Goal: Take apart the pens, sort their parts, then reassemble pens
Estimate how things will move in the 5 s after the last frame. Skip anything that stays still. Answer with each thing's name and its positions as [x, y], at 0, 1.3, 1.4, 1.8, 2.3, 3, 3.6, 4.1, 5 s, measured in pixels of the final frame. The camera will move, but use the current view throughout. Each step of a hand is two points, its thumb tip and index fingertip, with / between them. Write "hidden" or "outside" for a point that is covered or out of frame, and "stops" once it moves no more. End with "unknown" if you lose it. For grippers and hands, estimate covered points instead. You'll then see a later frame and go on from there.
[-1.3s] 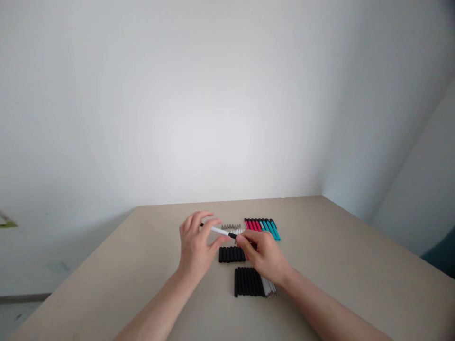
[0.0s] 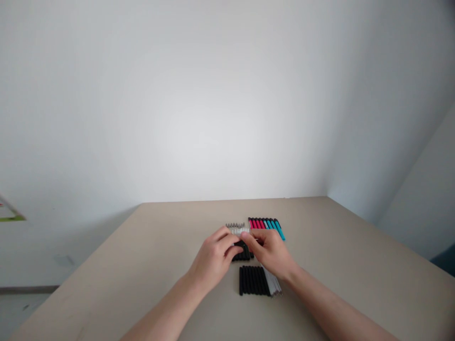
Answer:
black pen grip section with metal tip: [240, 242] [245, 240] [245, 240] [250, 235] [254, 229] [258, 224] [261, 231] [255, 230] [258, 236]
left hand: [239, 245]/[242, 245] [237, 246]/[245, 249] [236, 245]/[244, 250] [236, 242]/[240, 250] [229, 240]/[231, 251] [226, 240]/[229, 249] stops
right hand: [244, 233]/[257, 251] [245, 238]/[241, 235] [244, 238]/[241, 239] [254, 238]/[246, 234] [257, 222]/[250, 223] [252, 225]/[248, 227] [244, 226]/[243, 231] [254, 230]/[247, 231] [253, 239]/[250, 240]

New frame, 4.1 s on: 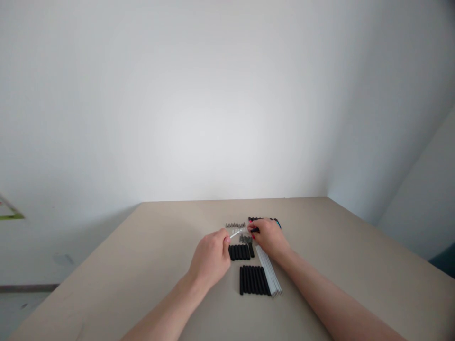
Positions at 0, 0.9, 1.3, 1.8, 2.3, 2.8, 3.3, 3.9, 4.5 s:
black pen grip section with metal tip: [255, 230] [258, 235] [258, 237] [260, 235] [258, 240] [260, 236] [260, 236] [255, 244] [250, 235]
small metal spring: hidden hidden hidden hidden hidden [247, 234] [246, 235] [240, 240] [242, 239]
left hand: [225, 238]/[229, 248] [225, 238]/[229, 248] [224, 240]/[227, 249] [225, 240]/[228, 250] [226, 240]/[228, 250] [226, 242]/[228, 251] [224, 243]/[229, 252] [233, 246]/[237, 251] [232, 241]/[235, 254]
right hand: [254, 230]/[247, 231] [253, 239]/[250, 239] [253, 240]/[250, 240] [263, 241]/[253, 241] [258, 242]/[253, 244] [258, 235]/[251, 238] [259, 235]/[250, 237] [248, 240]/[243, 243] [251, 243]/[246, 239]

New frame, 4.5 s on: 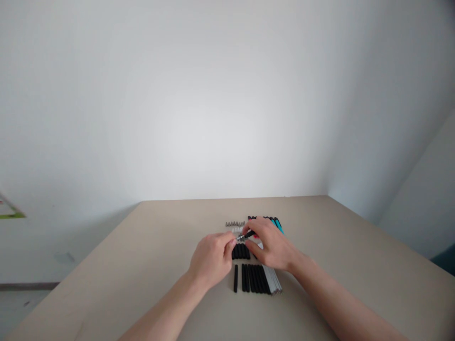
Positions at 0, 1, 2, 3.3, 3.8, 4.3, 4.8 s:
black pen grip section with metal tip: [249, 234] [246, 237] [247, 238] [239, 239] [242, 242] [241, 242] hidden
left hand: [231, 240]/[234, 252] [231, 243]/[233, 254] [233, 248]/[242, 240] [237, 242]/[240, 243] [237, 241]/[240, 247] stops
right hand: [250, 242]/[246, 237] [249, 241]/[243, 240] [239, 242]/[241, 243] [244, 239]/[245, 243] [244, 242]/[254, 255] [242, 245]/[254, 254] [242, 245]/[256, 257]

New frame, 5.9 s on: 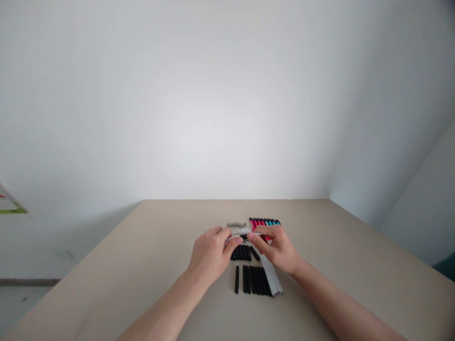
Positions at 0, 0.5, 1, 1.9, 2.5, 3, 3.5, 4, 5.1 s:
white pen with black clicker: [235, 237] [234, 236] [227, 227] [227, 243] [173, 223] [181, 219] [173, 217] [169, 216] [164, 219]
black pen grip section with metal tip: [244, 237] [244, 236] [240, 240] [230, 264] [171, 241] hidden hidden hidden hidden
left hand: [238, 237]/[230, 246] [235, 234]/[232, 241] [227, 224]/[215, 210] [230, 228]/[220, 208] [176, 218]/[178, 220] [179, 224]/[178, 226] [167, 225]/[170, 224] [163, 226]/[166, 223] [160, 227]/[161, 225]
right hand: [248, 236]/[263, 251] [247, 237]/[262, 252] [241, 250]/[258, 262] [248, 237]/[255, 255] [248, 238]/[261, 252] [252, 230]/[264, 246] [286, 210]/[281, 213] [286, 219]/[281, 215] [284, 225]/[282, 220]

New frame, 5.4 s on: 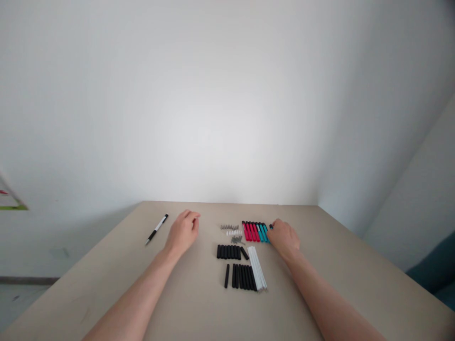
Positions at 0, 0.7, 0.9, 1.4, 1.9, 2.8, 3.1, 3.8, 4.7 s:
teal pen barrel: [272, 228] [236, 241] [229, 234] [223, 229] [224, 230] [224, 232] [224, 231] [227, 231] [222, 229]
left hand: [194, 221]/[200, 219] [226, 241]/[230, 243] [219, 236]/[225, 238] [212, 232]/[219, 232] [214, 233]/[221, 233] [215, 234]/[221, 235] [215, 234]/[221, 235] [219, 237]/[223, 242] [217, 234]/[221, 237]
right hand: [277, 231]/[274, 228] [235, 241]/[231, 237] [241, 233]/[237, 234] [249, 229]/[245, 232] [243, 229]/[240, 231] [238, 228]/[237, 232] [240, 228]/[235, 229] [241, 226]/[234, 224] [245, 231]/[234, 214]

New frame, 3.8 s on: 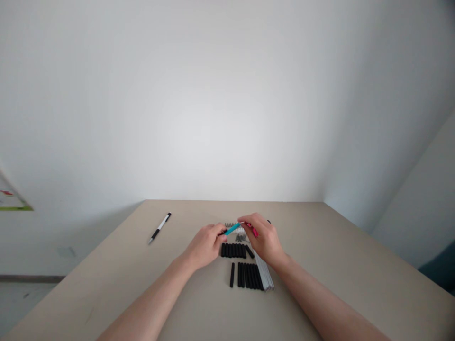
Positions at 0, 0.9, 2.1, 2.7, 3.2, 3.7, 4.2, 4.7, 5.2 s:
teal pen barrel: [231, 229] [226, 227] [226, 227] [233, 239] [231, 239] [230, 239] hidden hidden hidden
white ink refill: hidden hidden [287, 272] [239, 238] [238, 234] [237, 237] [232, 226] [233, 229] [234, 233]
left hand: [223, 236]/[227, 240] [221, 232]/[225, 236] [220, 232]/[228, 230] [233, 242]/[240, 239] [227, 234]/[227, 243] [233, 242]/[237, 246] [225, 231]/[225, 240] [225, 233]/[224, 242] [225, 236]/[224, 246]
right hand: [245, 224]/[238, 223] [250, 229]/[238, 212] [272, 248]/[268, 248] [248, 236]/[245, 241] [251, 233]/[247, 235] [242, 235]/[242, 242] [251, 236]/[250, 239] [251, 235]/[251, 240] [253, 228]/[250, 233]

